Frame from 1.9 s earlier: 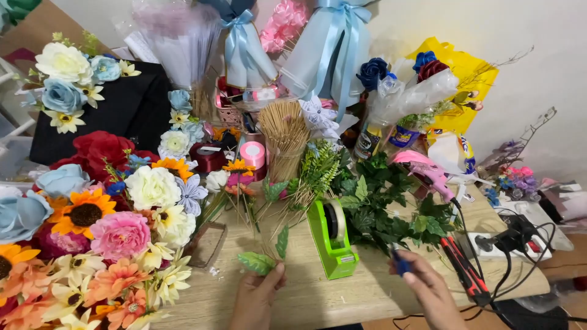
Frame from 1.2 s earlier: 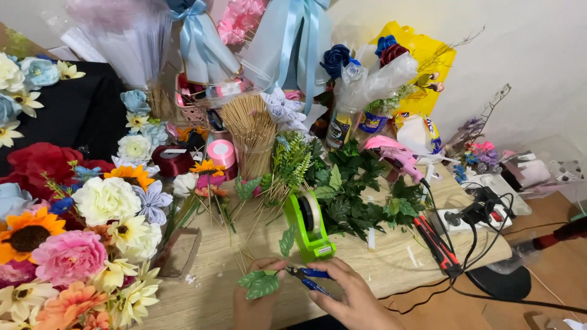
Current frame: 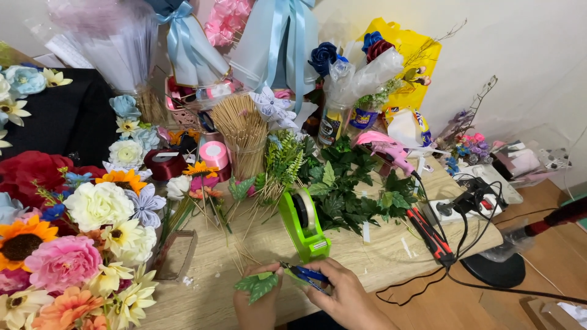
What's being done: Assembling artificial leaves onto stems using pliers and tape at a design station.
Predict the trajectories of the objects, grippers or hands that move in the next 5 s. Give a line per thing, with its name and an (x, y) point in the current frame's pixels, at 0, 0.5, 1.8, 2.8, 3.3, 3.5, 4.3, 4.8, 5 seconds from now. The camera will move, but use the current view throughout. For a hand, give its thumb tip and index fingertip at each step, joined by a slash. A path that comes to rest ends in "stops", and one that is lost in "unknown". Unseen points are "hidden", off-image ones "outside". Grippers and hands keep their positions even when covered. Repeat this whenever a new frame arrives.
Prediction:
blue-handled cutting pliers: (305, 275) (310, 284) (318, 278) (315, 278) (320, 280) (319, 281) (313, 281) (305, 278) (300, 279)
green artificial leaf sprig: (258, 285) (276, 285) (261, 229) (279, 246) (302, 265) (294, 262) (266, 247) (256, 251) (254, 256)
left hand: (283, 274)/(278, 267) (286, 289)/(282, 259) (267, 244)/(264, 245) (287, 268)/(288, 258) (295, 274)/(294, 267) (290, 272)/(289, 268) (279, 264)/(278, 257) (273, 261)/(270, 253) (274, 262)/(270, 256)
right hand: (308, 291)/(304, 272) (308, 295)/(305, 281) (319, 290)/(314, 283) (321, 294)/(312, 278) (319, 293)/(314, 278) (320, 292)/(314, 285) (313, 292)/(309, 286) (303, 293)/(299, 278) (300, 296)/(295, 277)

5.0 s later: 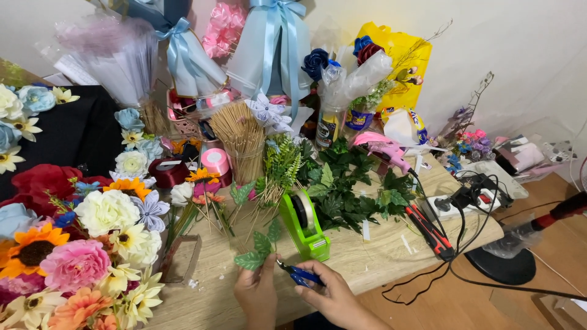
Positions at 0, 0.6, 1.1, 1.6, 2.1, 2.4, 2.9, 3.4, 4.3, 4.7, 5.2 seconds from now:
blue-handled cutting pliers: (299, 274) (293, 274) (293, 272) (294, 271) (294, 269) (291, 267) (322, 261) (379, 238) (385, 238) stops
green artificial leaf sprig: (255, 254) (249, 258) (252, 257) (251, 256) (252, 256) (252, 254) (245, 234) (264, 230) (220, 255) (209, 272) (224, 255)
left hand: (274, 259)/(270, 254) (268, 259)/(263, 252) (271, 258)/(265, 251) (272, 257)/(267, 252) (272, 257)/(268, 252) (272, 256)/(269, 252) (262, 242)/(262, 241) (266, 242)/(260, 245) (236, 262)/(240, 257) (229, 287)/(227, 278) (240, 274)/(241, 270)
right hand: (299, 290)/(294, 273) (292, 290)/(288, 272) (293, 284)/(289, 274) (295, 283)/(291, 274) (295, 282)/(292, 274) (298, 279)/(293, 277) (328, 272)/(321, 267) (378, 253)/(384, 227) (300, 290)/(296, 284) (255, 263)/(259, 255) (263, 268)/(257, 264)

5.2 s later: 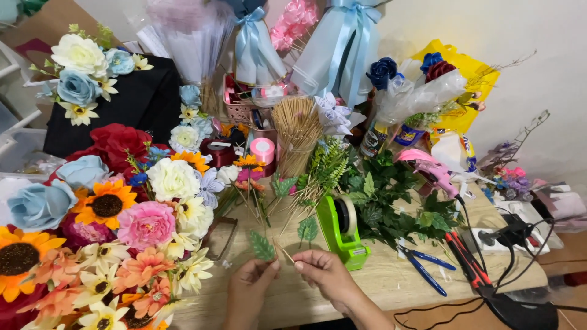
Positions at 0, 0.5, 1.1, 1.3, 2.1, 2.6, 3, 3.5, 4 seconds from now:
green artificial leaf sprig: (262, 247) (303, 235) (317, 245) (319, 245) (320, 243) (346, 266) stops
thin wooden skewer: (289, 257) (318, 266) (336, 284) (339, 285) (339, 289) (338, 288) (335, 287) stops
left hand: (275, 268)/(275, 265) (307, 262)/(310, 255) (326, 278)/(328, 273) (329, 280)/(333, 276) (333, 283)/(334, 279) (335, 285)/(333, 283) (333, 289)/(321, 272) (327, 294)/(327, 287) (323, 288)/(323, 283)
right hand: (299, 267)/(293, 262) (323, 274)/(319, 274) (340, 295)/(336, 291) (342, 297)/(339, 292) (343, 295)/(338, 291) (339, 283)/(349, 294) (338, 280)/(337, 279) stops

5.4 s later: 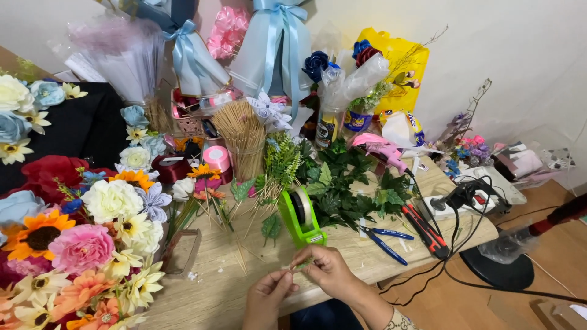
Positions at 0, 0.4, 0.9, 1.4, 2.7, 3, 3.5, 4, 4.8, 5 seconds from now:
green artificial leaf sprig: (304, 266) (300, 267) (301, 247) (300, 250) (301, 250) (288, 247) (279, 243) (271, 238) stops
left hand: (288, 278)/(292, 275) (289, 279)/(293, 276) (294, 280)/(295, 275) (293, 284)/(294, 277) (290, 281)/(292, 277) (286, 278)/(288, 273) (284, 274)/(285, 269) (282, 269)/(287, 264) (280, 265)/(282, 259) (279, 265)/(282, 259)
right hand: (304, 268)/(297, 265) (300, 270)/(294, 267) (297, 266)/(294, 258) (298, 267)/(293, 257) (297, 266)/(296, 260) (309, 260)/(305, 247) (317, 225)/(316, 231) (316, 248)/(321, 252) (286, 280)/(285, 276) (286, 281)/(283, 276)

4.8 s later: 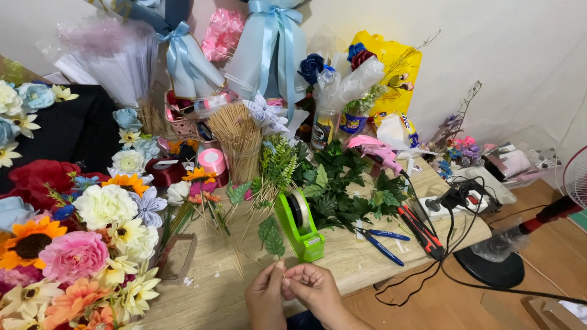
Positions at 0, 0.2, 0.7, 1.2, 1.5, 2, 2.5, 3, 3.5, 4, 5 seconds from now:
green artificial leaf sprig: (272, 240) (269, 238) (269, 240) (277, 240) (278, 243) (277, 241) (272, 240) (271, 242) (273, 241) (281, 248) (289, 251)
left hand: (279, 269)/(281, 262) (279, 268)/(282, 263) (281, 271)/(281, 266) (281, 274)/(280, 267) (280, 273)/(279, 267) (281, 272)/(281, 268) (277, 272)/(276, 269) (276, 274)/(276, 271) (277, 274)/(277, 267) (280, 279)/(280, 270) (289, 286)/(286, 277)
right hand: (286, 283)/(285, 279) (286, 284)/(283, 279) (288, 285)/(285, 278) (295, 275)/(291, 265) (327, 221)/(327, 222) (312, 224)/(313, 229) (316, 224)/(320, 230) (319, 248)/(323, 258) (322, 248)/(328, 252) (301, 283)/(305, 282) (287, 275)/(295, 274)

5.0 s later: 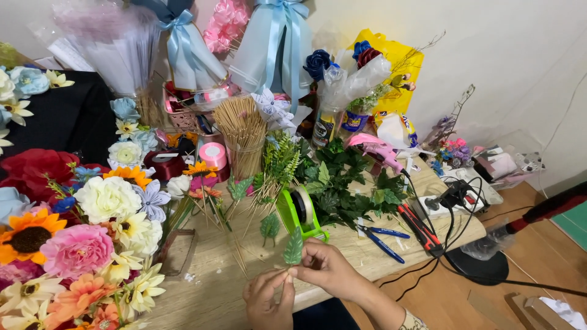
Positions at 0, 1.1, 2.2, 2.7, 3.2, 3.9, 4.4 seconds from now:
green artificial leaf sprig: (293, 248) (307, 256) (288, 249) (274, 237) (271, 254) (259, 246) (267, 242)
left hand: (293, 283)/(290, 274) (290, 278)/(288, 268) (290, 281)/(291, 275) (285, 283)/(283, 267) (289, 278)/(287, 273) (277, 271)/(280, 268) (276, 271)/(283, 270)
right hand: (293, 273)/(300, 271) (293, 272)/(289, 270) (299, 275)/(289, 251) (299, 279)/(293, 280) (294, 285)/(291, 285) (288, 283)/(281, 280) (286, 281)/(282, 280)

